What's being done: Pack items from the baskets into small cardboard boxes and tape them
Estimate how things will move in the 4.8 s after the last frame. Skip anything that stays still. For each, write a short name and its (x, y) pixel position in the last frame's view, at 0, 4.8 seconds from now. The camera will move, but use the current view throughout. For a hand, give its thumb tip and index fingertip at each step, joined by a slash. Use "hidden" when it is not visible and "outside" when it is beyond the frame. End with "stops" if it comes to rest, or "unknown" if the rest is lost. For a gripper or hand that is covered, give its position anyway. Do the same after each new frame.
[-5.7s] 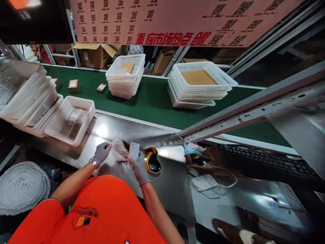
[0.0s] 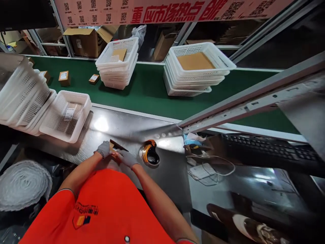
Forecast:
yellow tape dispenser: (150, 153) (143, 164)
right hand: (116, 154)/(115, 156) (144, 176)/(143, 170)

